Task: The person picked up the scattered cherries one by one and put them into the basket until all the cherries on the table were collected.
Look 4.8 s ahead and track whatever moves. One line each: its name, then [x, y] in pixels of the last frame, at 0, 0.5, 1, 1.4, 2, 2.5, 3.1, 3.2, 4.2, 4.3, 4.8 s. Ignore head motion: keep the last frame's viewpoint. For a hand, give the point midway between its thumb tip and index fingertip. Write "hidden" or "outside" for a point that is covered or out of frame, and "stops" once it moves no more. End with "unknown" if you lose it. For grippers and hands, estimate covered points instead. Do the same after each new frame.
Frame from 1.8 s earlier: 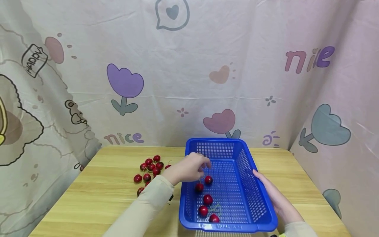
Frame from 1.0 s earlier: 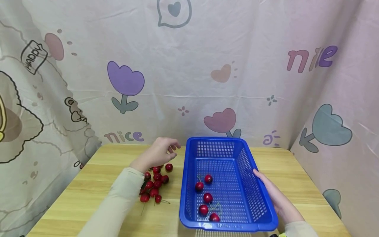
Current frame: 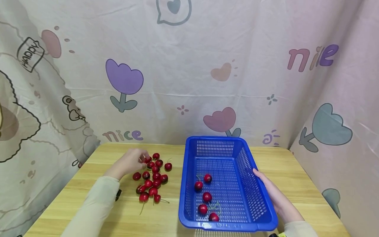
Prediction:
red cherry: [137, 176] [137, 176] [135, 174] [130, 174] [126, 175] hidden hidden hidden [148, 151] [153, 150] [187, 153]
pair of red cherries: [151, 172] [151, 172] [151, 172] [149, 174] [145, 174] [142, 174] stops
left hand: [142, 165] [136, 174] [132, 179] [128, 180] [123, 182] [115, 180] [121, 175] [122, 174] [151, 157] [156, 156] [188, 157]

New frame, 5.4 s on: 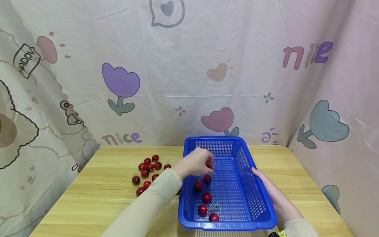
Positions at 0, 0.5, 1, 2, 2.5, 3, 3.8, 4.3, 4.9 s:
red cherry: [208, 166] [216, 175] [218, 180] [224, 193] stops
left hand: [209, 173] [216, 182] [223, 189] [216, 170] [194, 154] [172, 152] [146, 167] [134, 178] [126, 182]

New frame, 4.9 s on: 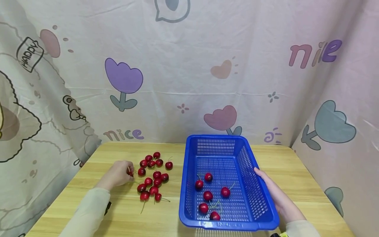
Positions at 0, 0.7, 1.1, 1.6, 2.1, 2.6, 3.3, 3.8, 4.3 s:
pair of red cherries: [136, 172] [131, 175] [133, 174] [138, 167] [148, 159] [162, 154] [182, 150] [195, 153] [206, 159]
left hand: [128, 179] [121, 179] [123, 177] [130, 170] [141, 161] [154, 154] [176, 151] [190, 153] [201, 160]

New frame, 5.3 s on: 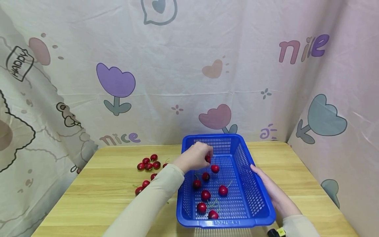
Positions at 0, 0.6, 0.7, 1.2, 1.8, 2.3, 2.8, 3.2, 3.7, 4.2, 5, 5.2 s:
pair of red cherries: [211, 164] [221, 163] [222, 164] [220, 173] stops
left hand: [208, 164] [217, 164] [219, 165] [222, 169] [208, 159] [179, 154] [152, 156] [140, 161] [137, 169] stops

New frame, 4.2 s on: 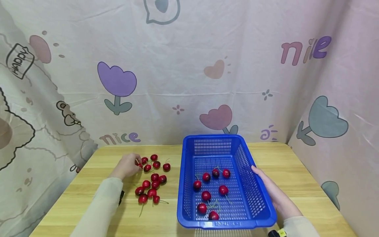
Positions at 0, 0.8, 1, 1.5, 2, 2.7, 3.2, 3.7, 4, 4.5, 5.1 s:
pair of red cherries: [143, 167] [143, 168] [144, 168] [146, 166] [151, 160] [164, 153] [178, 149] [191, 152] [194, 154] [203, 168] [203, 168]
left hand: [135, 170] [134, 170] [135, 169] [137, 168] [142, 162] [157, 152] [172, 149] [186, 152] [189, 152] [191, 153] [175, 150]

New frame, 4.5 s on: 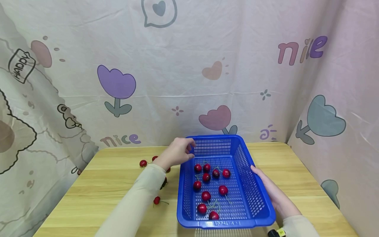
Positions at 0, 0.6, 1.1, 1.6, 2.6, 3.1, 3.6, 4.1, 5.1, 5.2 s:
red cherry: [143, 163] hidden hidden hidden [144, 163] [142, 164] [140, 166] [138, 170] [163, 158] [166, 158]
left hand: [191, 154] [175, 151] [159, 154] [147, 160] [139, 165] [137, 167] [135, 169] [134, 173] [159, 160] [162, 161]

